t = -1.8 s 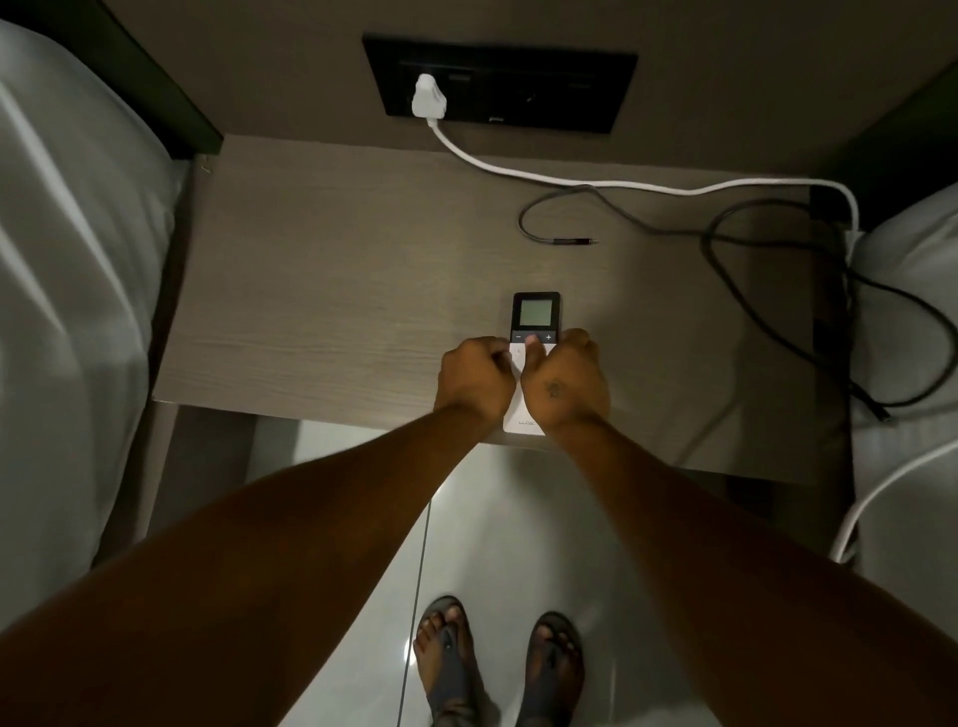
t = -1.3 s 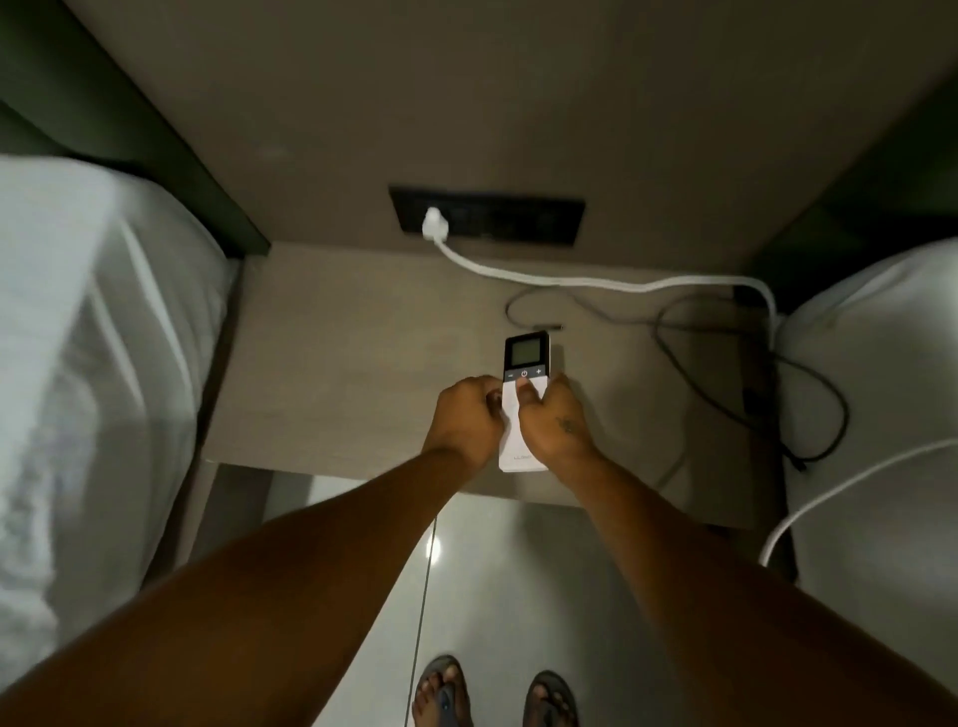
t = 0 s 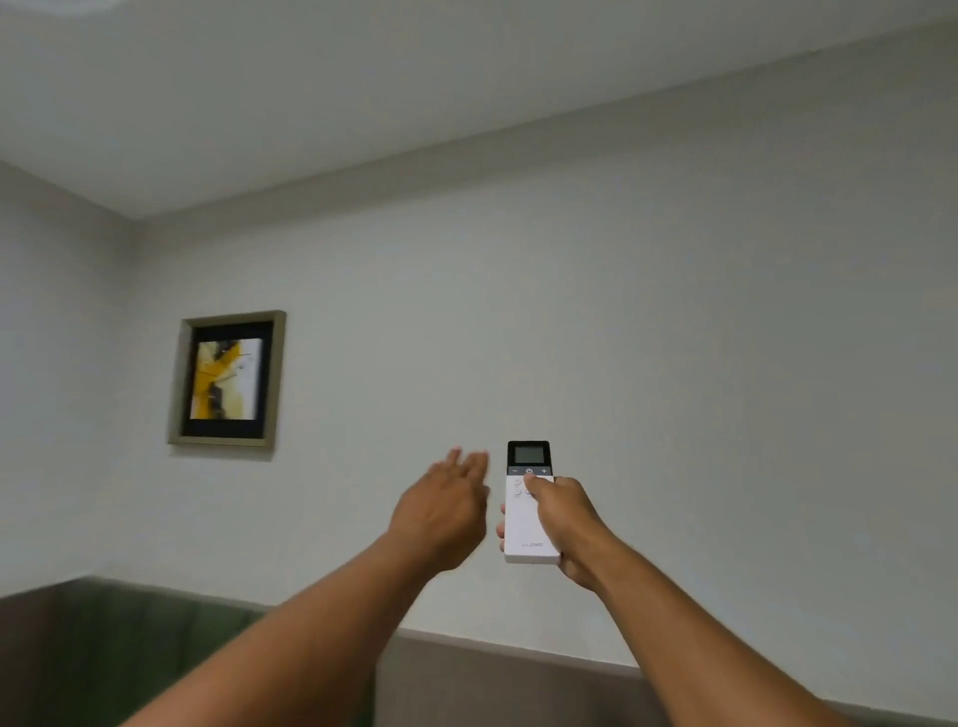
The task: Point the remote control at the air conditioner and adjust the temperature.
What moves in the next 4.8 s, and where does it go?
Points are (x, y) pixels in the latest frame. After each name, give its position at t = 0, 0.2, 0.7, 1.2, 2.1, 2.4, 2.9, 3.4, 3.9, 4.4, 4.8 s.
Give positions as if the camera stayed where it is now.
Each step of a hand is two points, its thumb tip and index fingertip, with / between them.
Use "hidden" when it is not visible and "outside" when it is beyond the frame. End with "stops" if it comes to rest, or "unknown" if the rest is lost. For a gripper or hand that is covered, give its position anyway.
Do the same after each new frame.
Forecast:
white and black air conditioner remote: (531, 502) (343, 498) hidden hidden hidden hidden hidden hidden hidden hidden hidden
left hand: (483, 481)/(481, 443) (266, 470)/(263, 425) unknown
right hand: (529, 481)/(515, 494) (339, 475)/(325, 490) unknown

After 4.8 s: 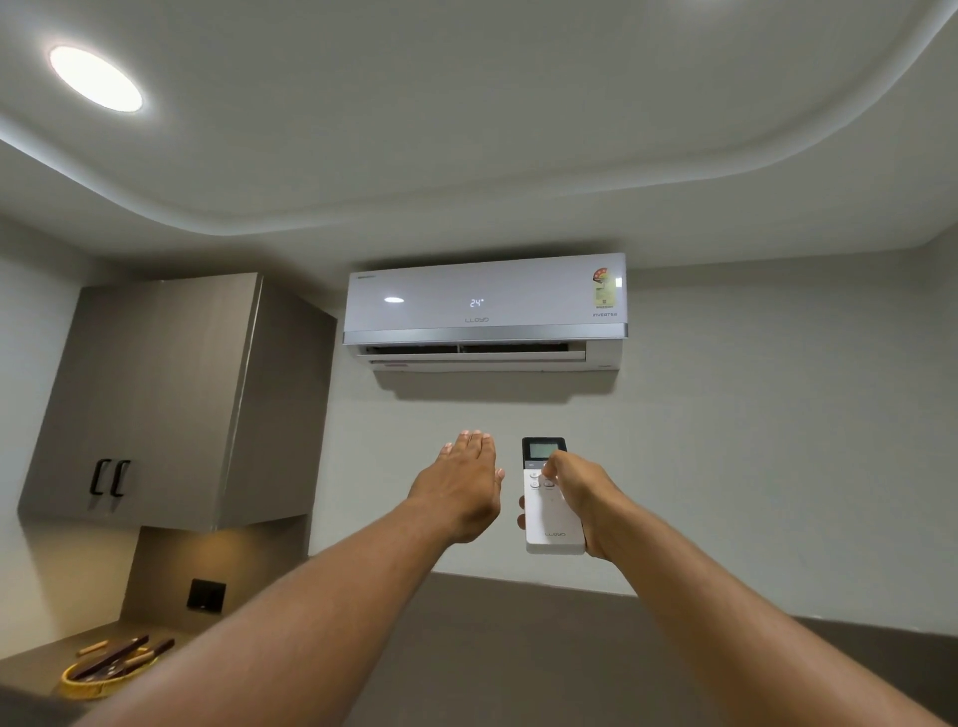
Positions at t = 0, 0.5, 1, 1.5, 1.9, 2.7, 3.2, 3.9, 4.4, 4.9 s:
white and black air conditioner remote: (549, 495) (556, 496) (555, 493) (556, 493) (562, 493) (562, 490) (561, 490) (549, 490) (548, 488) (609, 509)
left hand: (497, 469)/(486, 432) (499, 468)/(488, 433) (502, 466)/(491, 431) (502, 464)/(491, 429) (508, 467)/(496, 432) (506, 466)/(494, 432) (501, 469)/(489, 436) (500, 468)/(487, 434) (491, 467)/(480, 433) (574, 484)/(564, 450)
right hand: (548, 480)/(537, 484) (553, 481)/(542, 484) (552, 481)/(543, 483) (553, 478)/(544, 482) (560, 478)/(551, 480) (559, 476)/(551, 478) (556, 476)/(549, 478) (547, 476)/(540, 479) (545, 477)/(537, 480) (617, 494)/(602, 497)

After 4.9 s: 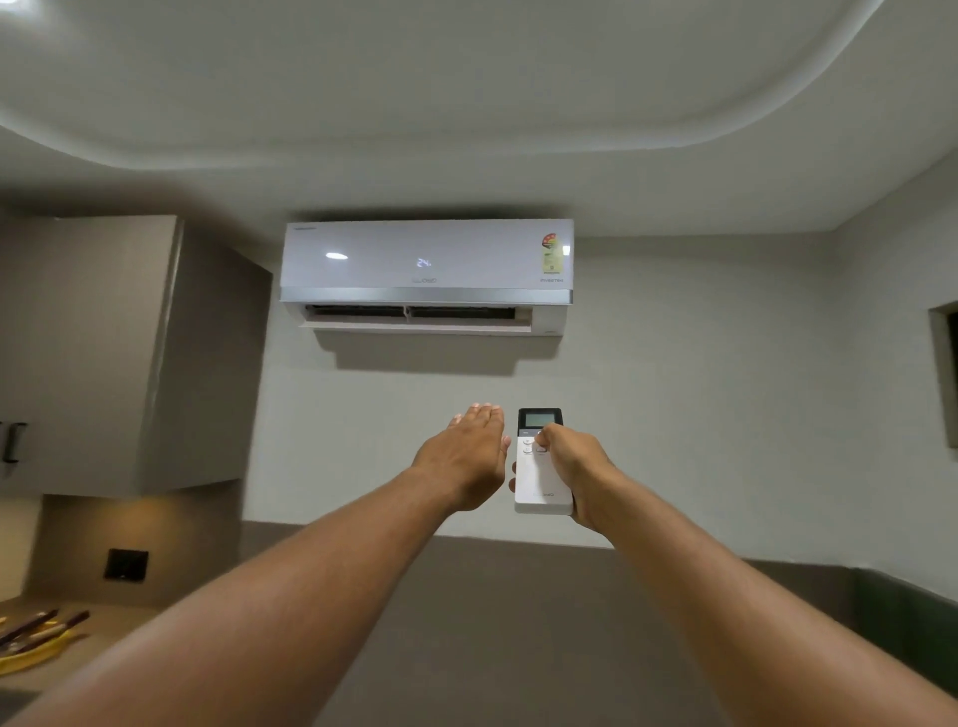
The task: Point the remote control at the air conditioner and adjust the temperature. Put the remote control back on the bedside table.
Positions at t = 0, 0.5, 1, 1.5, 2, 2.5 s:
white and black air conditioner remote: (542, 460) outside hidden hidden hidden hidden
left hand: (510, 437)/(502, 406) (927, 520)/(886, 472) outside unknown
right hand: (550, 446)/(536, 450) outside unknown

